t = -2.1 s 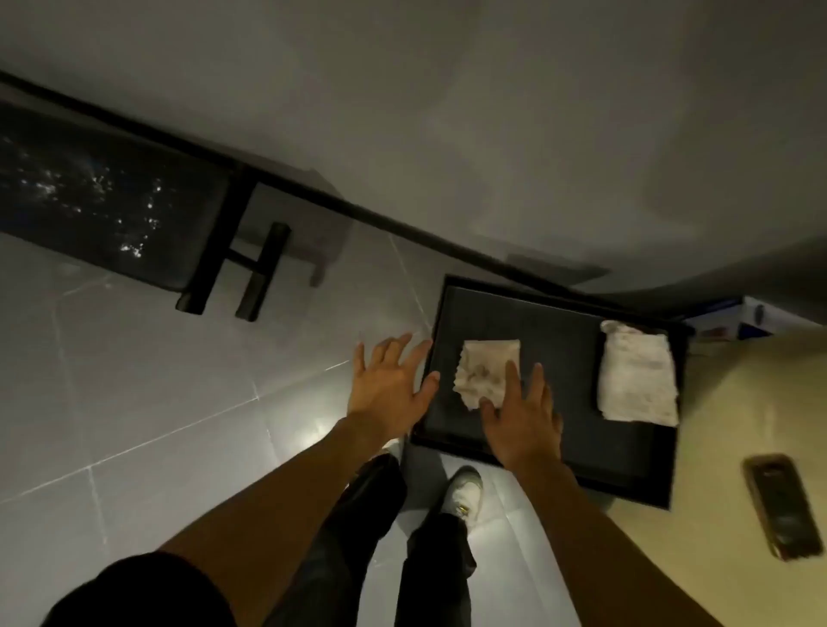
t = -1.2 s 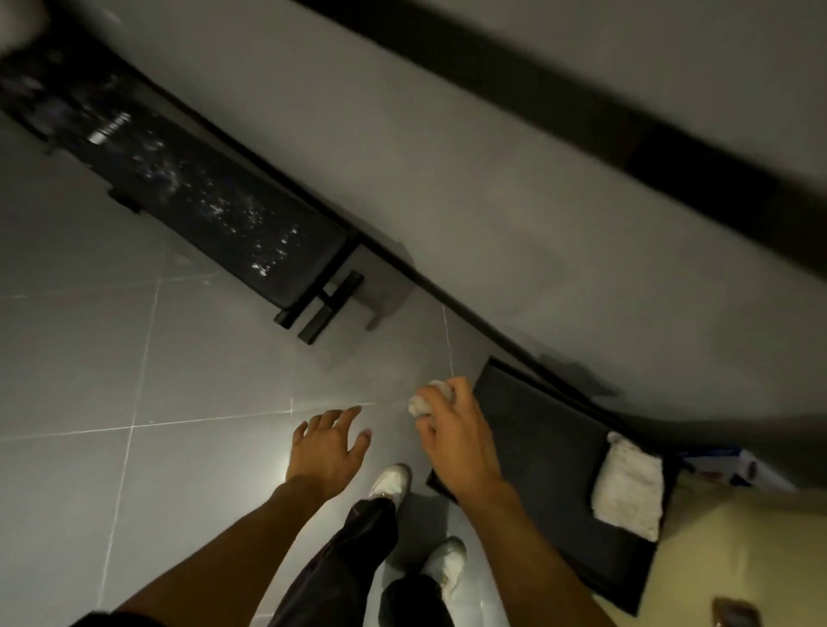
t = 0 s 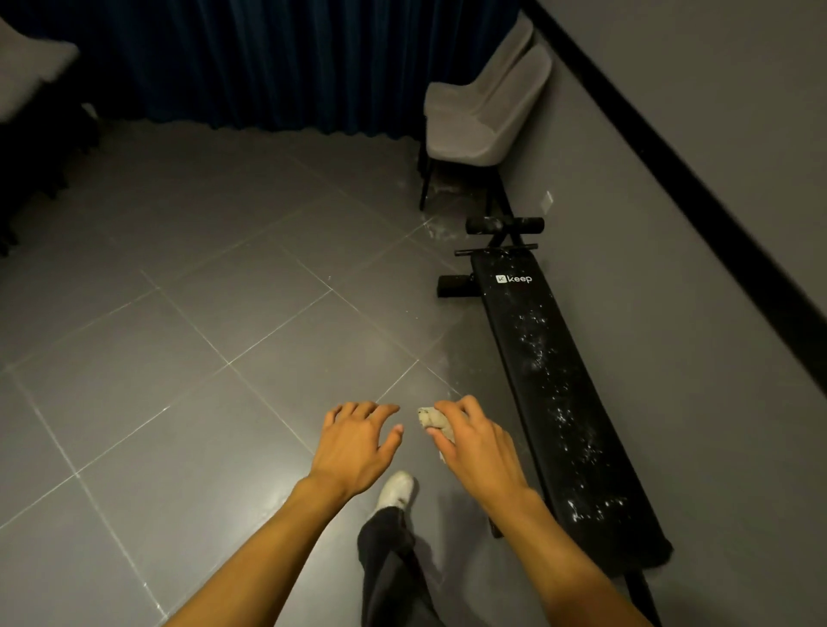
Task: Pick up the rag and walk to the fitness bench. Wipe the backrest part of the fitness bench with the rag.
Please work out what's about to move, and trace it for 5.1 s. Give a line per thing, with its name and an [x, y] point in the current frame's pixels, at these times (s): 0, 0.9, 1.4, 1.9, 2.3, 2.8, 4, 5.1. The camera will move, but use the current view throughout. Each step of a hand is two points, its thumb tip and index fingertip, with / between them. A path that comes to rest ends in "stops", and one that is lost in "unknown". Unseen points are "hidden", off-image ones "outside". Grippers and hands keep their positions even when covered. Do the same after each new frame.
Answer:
small off-white rag: [435, 421] [440, 188] [475, 185] [483, 209] [485, 221] [485, 228] [493, 230] [498, 220]
left hand: [402, 423]/[396, 407] [412, 187]/[413, 190] [459, 184]/[460, 186] [472, 214]/[476, 210] [475, 225]/[479, 220] [477, 232]/[480, 220] stops
right hand: [428, 431]/[437, 409] [434, 188]/[441, 193] [471, 183]/[475, 193] [480, 207]/[486, 214] [481, 221]/[488, 222] [482, 227]/[486, 224] [495, 226]/[495, 224] [496, 218]/[497, 215]

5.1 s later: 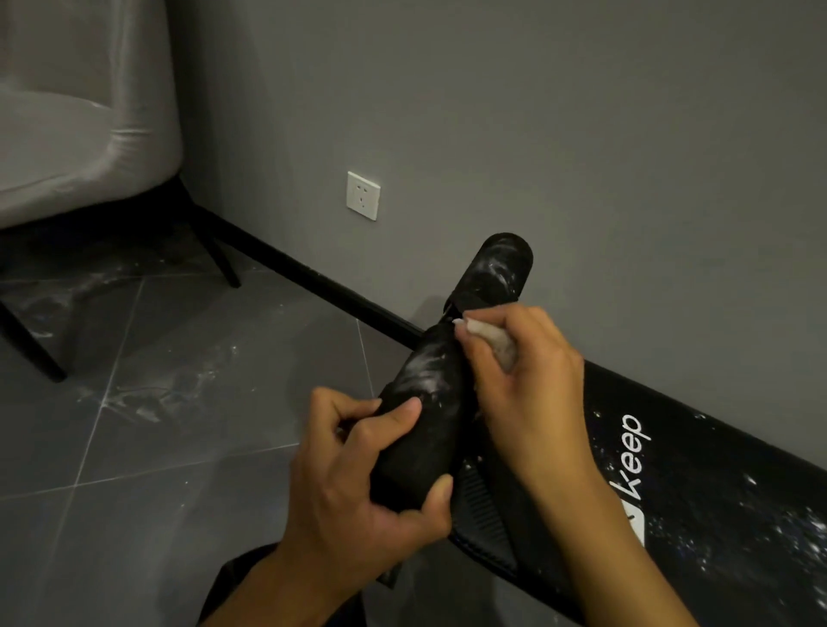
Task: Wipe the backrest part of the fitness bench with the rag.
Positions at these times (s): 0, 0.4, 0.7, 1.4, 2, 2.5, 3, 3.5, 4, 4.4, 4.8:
small off-white rag: [492, 340] [486, 354] [486, 445] [465, 427] [476, 416] [484, 389] [480, 351] [472, 351] [460, 425] [455, 387] [483, 365]
left hand: [449, 473]/[412, 395] [452, 478]/[407, 394] [445, 465]/[402, 393] [442, 478]/[399, 405] [436, 465]/[398, 406] [426, 461]/[418, 424] [436, 462]/[418, 421] [435, 467]/[412, 427] [443, 473]/[413, 428] [442, 473]/[411, 429] [436, 471]/[412, 428]
right hand: [461, 333]/[461, 321] [451, 346]/[450, 335] [439, 423]/[440, 413] [414, 416]/[423, 406] [436, 408]/[427, 388] [454, 374]/[448, 359] [455, 341]/[451, 331] [445, 342]/[442, 333] [431, 414]/[418, 405] [432, 378]/[424, 371] [458, 351]/[452, 344]

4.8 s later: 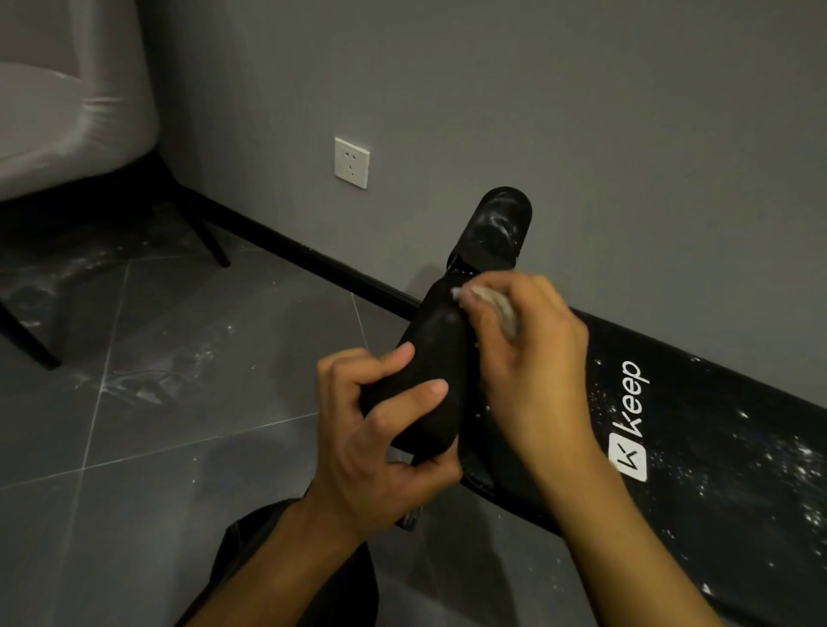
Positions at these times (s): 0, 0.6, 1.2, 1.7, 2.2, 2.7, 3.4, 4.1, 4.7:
small off-white rag: [494, 309] [485, 367] [494, 297] [493, 318] [513, 354] [488, 331] [487, 406] [533, 324] [482, 352]
left hand: [454, 413]/[428, 372] [456, 412]/[427, 364] [443, 418]/[454, 386] [463, 435]/[399, 358] [439, 428]/[447, 393] [457, 430]/[415, 380] [436, 428]/[456, 408] [434, 428]/[454, 405] [441, 427]/[453, 402]
right hand: [468, 297]/[462, 291] [444, 352]/[437, 347] [464, 289]/[465, 288] [462, 303]/[459, 303] [479, 326]/[470, 328] [462, 326]/[452, 304] [447, 382]/[434, 378] [497, 349]/[556, 280] [473, 331]/[480, 287]

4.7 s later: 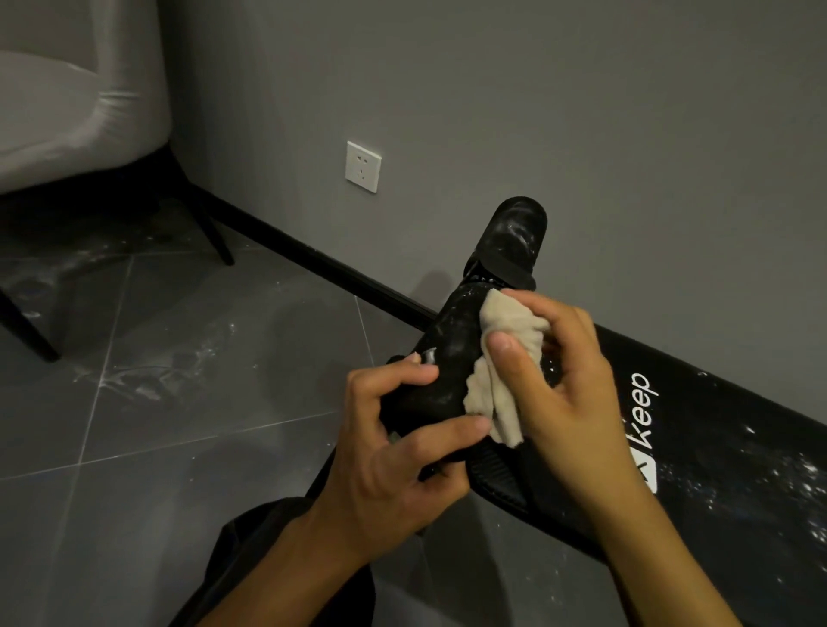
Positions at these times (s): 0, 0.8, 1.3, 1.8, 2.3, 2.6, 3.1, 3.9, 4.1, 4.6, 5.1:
small off-white rag: [505, 359] [510, 347] [514, 327] [532, 307] [506, 281] [517, 302] [520, 344] [499, 370] [493, 339] [485, 333] [487, 297]
left hand: [458, 433]/[475, 408] [453, 431]/[474, 410] [450, 433]/[476, 414] [470, 426]/[485, 437] [466, 432]/[484, 448] [459, 427]/[482, 447] [460, 425]/[484, 445] [476, 434]/[446, 411] [471, 439]/[445, 414] stops
right hand: [498, 338]/[504, 295] [491, 343]/[484, 329] [496, 305]/[490, 288] [515, 287]/[515, 277] [488, 286]/[480, 272] [494, 296]/[494, 280] [498, 331]/[493, 316] [472, 364]/[461, 340] [468, 340]/[461, 327] [461, 337]/[454, 325] [461, 301]/[461, 294]

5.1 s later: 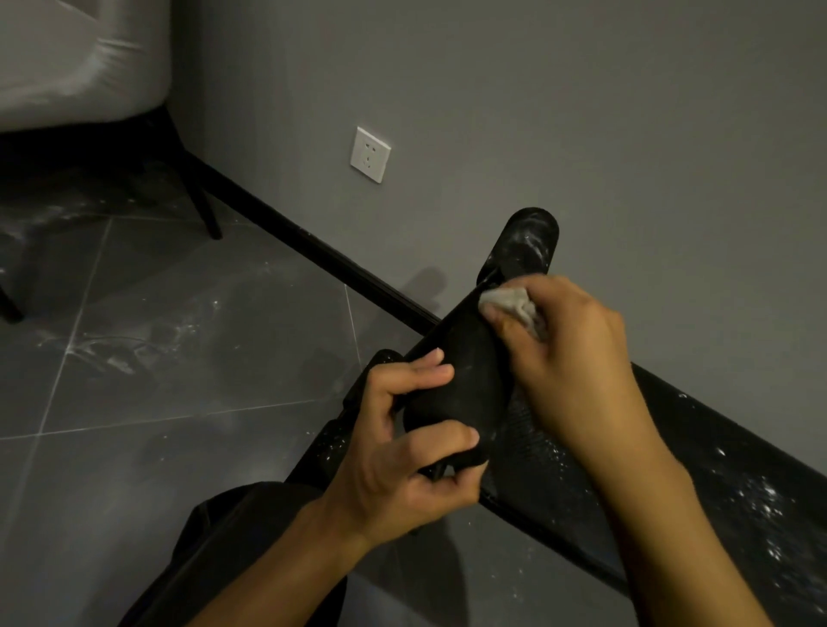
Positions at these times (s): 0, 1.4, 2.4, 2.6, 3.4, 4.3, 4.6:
small off-white rag: [512, 308] [521, 468] [561, 320] [523, 272] [543, 295] [562, 245] [562, 242]
left hand: [480, 441]/[465, 417] [477, 455]/[465, 420] [506, 452]/[500, 383] [496, 441]/[496, 389] [497, 441]/[498, 392] [551, 292]/[539, 251] [556, 291]/[554, 261]
right hand: [485, 309]/[485, 301] [491, 440]/[482, 416] [530, 314]/[540, 294] [510, 272]/[508, 257] [529, 308]/[524, 281] [550, 229]/[550, 222] [559, 228]/[556, 221]

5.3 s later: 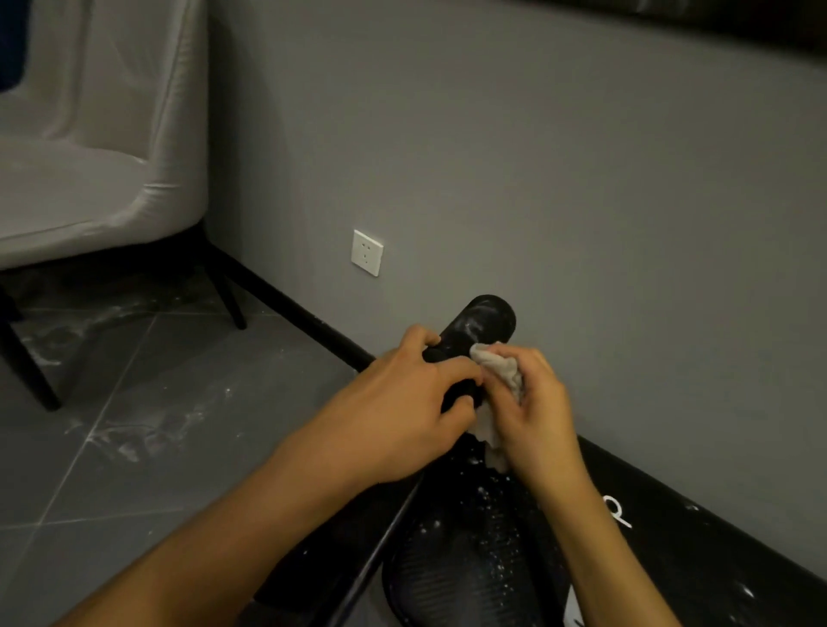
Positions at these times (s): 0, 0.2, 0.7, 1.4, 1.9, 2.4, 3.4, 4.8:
small off-white rag: [498, 381] [498, 373] [514, 350] [502, 366] [504, 364] [505, 364] [499, 381] [492, 391]
left hand: [476, 393]/[495, 367] [481, 399]/[499, 368] [483, 412]/[501, 374] [494, 384]/[491, 333] [472, 371]/[461, 351] [485, 389]/[492, 335] [489, 384]/[487, 333] [484, 388]/[472, 347]
right hand: [481, 365]/[475, 347] [479, 367]/[479, 343] [502, 343]/[503, 329] [489, 361]/[486, 349] [497, 339]/[495, 334] [491, 353]/[486, 345] [496, 359]/[494, 359] [477, 361]/[470, 359]

